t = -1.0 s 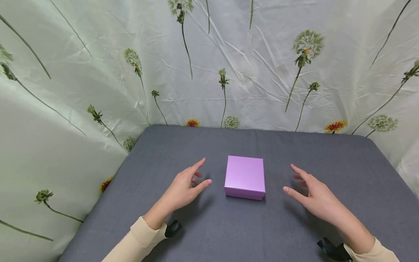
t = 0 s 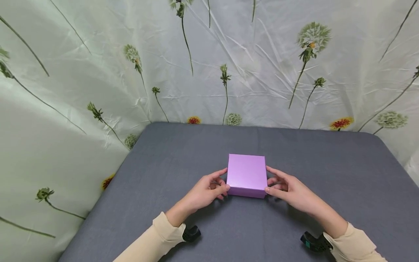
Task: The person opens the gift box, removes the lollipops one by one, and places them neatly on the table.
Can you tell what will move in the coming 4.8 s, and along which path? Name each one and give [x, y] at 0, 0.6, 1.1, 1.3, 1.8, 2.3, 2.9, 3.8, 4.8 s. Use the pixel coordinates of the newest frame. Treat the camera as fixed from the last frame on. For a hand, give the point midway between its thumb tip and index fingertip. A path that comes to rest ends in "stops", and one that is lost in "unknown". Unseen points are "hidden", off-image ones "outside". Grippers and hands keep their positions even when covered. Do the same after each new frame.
purple gift box lid: [247, 173] [247, 172] [247, 172] [248, 171] [248, 171] [248, 169] [247, 164] [223, 162] [196, 165]
left hand: [228, 179] [228, 179] [228, 180] [229, 180] [229, 179] [228, 176] [226, 171] [202, 169] [172, 169]
right hand: [264, 179] [264, 179] [264, 180] [265, 180] [265, 179] [266, 176] [266, 172] [244, 170] [217, 171]

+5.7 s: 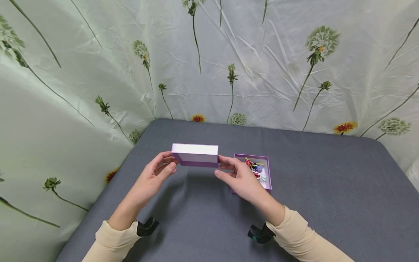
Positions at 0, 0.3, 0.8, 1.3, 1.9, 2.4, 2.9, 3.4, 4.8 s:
purple gift box lid: [195, 155] [195, 155] [192, 157] [191, 161] [187, 169] stops
left hand: [174, 161] [173, 160] [171, 162] [171, 166] [169, 175] [167, 177] [167, 178] [166, 177] [197, 171]
right hand: [215, 166] [212, 168] [209, 173] [206, 177] [198, 186] [195, 187] [194, 189] [195, 195] [259, 162]

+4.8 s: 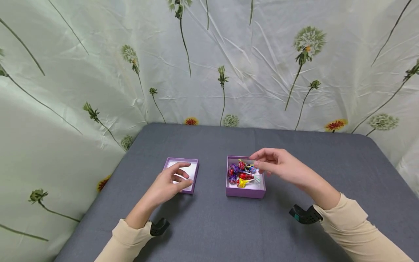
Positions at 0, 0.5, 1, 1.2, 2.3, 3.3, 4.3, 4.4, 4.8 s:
red lollipop: [244, 175] [244, 175] [244, 175] [244, 175] [244, 175] [244, 176] [249, 175] [250, 174] [251, 172]
left hand: [190, 174] [205, 175] [220, 176] [225, 177] stops
right hand: [251, 163] [260, 166] [259, 175] [257, 177] [257, 177] [259, 175] [266, 174] stops

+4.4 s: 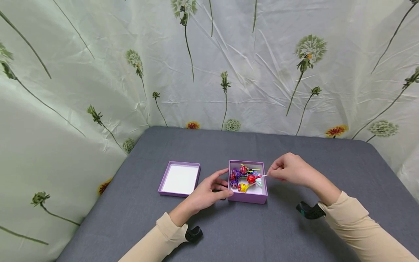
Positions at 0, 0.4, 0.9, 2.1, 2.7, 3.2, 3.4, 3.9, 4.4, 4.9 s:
red lollipop: [252, 178] [254, 176] [262, 171] [287, 170] stops
right hand: [269, 178] [271, 176] [280, 172] [305, 176] [306, 184] [300, 193] [298, 193] [293, 194] stops

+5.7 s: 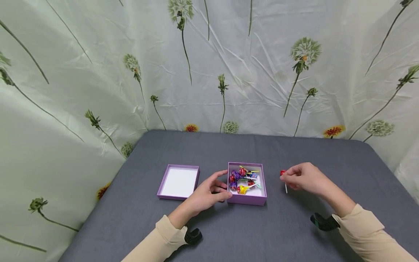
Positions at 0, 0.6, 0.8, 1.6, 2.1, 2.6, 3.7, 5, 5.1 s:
right hand: [282, 182] [268, 174] [264, 174] [256, 180] [255, 181] [256, 182] [253, 176] [258, 170] [258, 170]

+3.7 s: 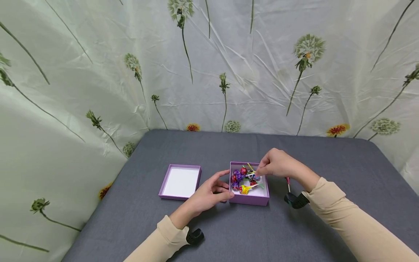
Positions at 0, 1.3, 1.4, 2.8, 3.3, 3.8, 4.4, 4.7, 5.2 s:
purple lollipop: [239, 176] [244, 175] [245, 174] [255, 166] [261, 166] [267, 165] [277, 166] [284, 166] [295, 168]
right hand: [256, 176] [260, 170] [260, 170] [273, 165] [279, 165] [287, 166] [298, 168] [305, 170] [316, 175]

